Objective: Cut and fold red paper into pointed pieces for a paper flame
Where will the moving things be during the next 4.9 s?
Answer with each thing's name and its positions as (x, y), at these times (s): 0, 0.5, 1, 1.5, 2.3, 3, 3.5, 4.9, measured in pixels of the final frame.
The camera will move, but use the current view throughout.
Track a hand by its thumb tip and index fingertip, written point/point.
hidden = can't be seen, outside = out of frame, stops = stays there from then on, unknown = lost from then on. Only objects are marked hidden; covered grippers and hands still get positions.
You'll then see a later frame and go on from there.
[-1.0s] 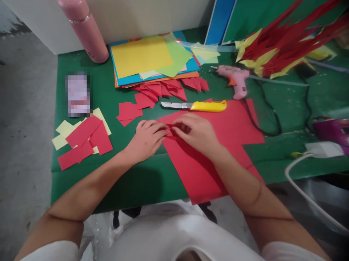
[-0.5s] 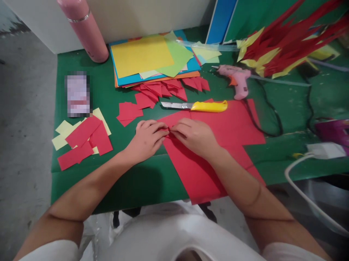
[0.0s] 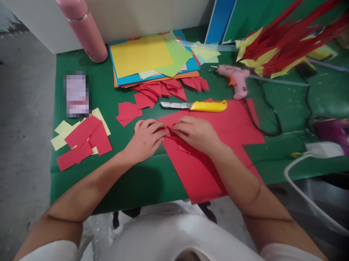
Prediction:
left hand: (164, 136)/(168, 134) (164, 136)/(169, 134) (163, 135)/(168, 134) (163, 134)/(168, 134) (160, 134)/(169, 129) (160, 136)/(169, 130) (160, 136)/(167, 131) (160, 130)/(161, 132)

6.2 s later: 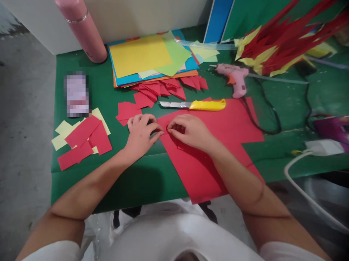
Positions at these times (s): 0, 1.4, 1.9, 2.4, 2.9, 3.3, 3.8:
left hand: (161, 130)/(160, 131) (165, 134)/(166, 135) (165, 137)/(168, 133) (163, 136)/(168, 130) (162, 135)/(168, 126) stops
right hand: (171, 129)/(170, 132) (176, 127)/(163, 121) (170, 128)/(165, 124) (172, 126)/(172, 127) (173, 124)/(172, 127) (174, 124)/(171, 125) (173, 126)/(171, 129)

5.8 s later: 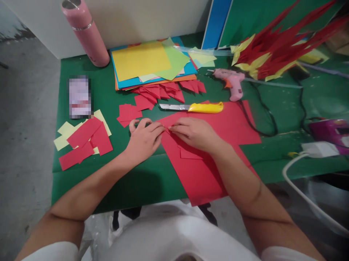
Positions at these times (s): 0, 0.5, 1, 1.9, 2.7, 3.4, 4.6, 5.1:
right hand: (172, 130)/(169, 131) (178, 130)/(176, 134) (173, 128)/(168, 129) (171, 131)/(165, 130) (168, 130)/(166, 133) (169, 128)/(169, 132) (168, 125)/(169, 126) (168, 124)/(168, 127)

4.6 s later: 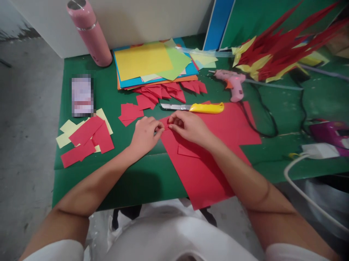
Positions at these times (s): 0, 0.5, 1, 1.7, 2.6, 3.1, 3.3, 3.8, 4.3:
red paper piece folded to a point: (166, 126) (167, 126) (165, 126) (166, 130) (169, 126) (174, 129) (177, 126) (177, 118) (198, 82)
left hand: (161, 128)/(161, 131) (162, 129)/(162, 128) (163, 127)/(163, 128) (162, 122)/(161, 132) (161, 121)/(156, 128) (166, 124)/(158, 132) (169, 129)/(161, 135) (161, 124)/(161, 127) (160, 126)/(161, 128)
right hand: (169, 125)/(170, 126) (169, 124)/(169, 126) (169, 125)/(165, 127) (170, 127)/(167, 131) (165, 131)/(170, 131) (165, 134)/(169, 130) (167, 129)/(168, 128) (178, 113)/(179, 115) (190, 80)/(189, 83)

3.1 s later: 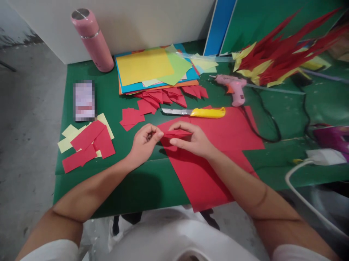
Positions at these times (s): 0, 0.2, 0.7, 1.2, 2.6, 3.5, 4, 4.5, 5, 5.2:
red paper piece folded to a point: (176, 135) (179, 132) (179, 124) (199, 87) (195, 91) stops
small red paper rectangle: hidden hidden hidden (193, 139) (193, 139) (181, 138) (171, 135) (167, 129) (167, 135) (168, 136)
left hand: (167, 131)/(159, 138) (170, 135)/(162, 140) (162, 130)/(162, 132) (161, 131)/(162, 133) (165, 136)/(168, 138) (171, 146)/(169, 137) (171, 143)/(168, 132) (158, 125)/(151, 117) (167, 139)/(164, 134) (166, 138)/(163, 140)
right hand: (166, 140)/(170, 135) (168, 135)/(170, 133) (179, 119)/(180, 121) (191, 85)/(190, 87) (190, 134)/(186, 129) (172, 144)/(171, 134) (167, 137)/(169, 134) (168, 134)/(164, 121) (174, 127)/(171, 130) (174, 132)/(169, 132)

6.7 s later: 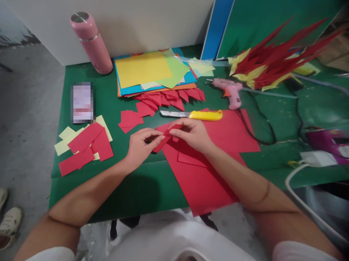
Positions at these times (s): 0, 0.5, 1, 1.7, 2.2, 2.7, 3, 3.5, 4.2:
small red paper rectangle: (166, 138) (169, 132) (168, 131) (169, 131) (168, 133) stops
right hand: (167, 131)/(171, 132) (172, 125)/(177, 127) (173, 125)/(176, 127) (174, 123)/(177, 126) (171, 123)/(175, 126) (169, 127)/(173, 131) (168, 127)/(174, 129) (169, 127)/(175, 123) (172, 131)/(180, 132)

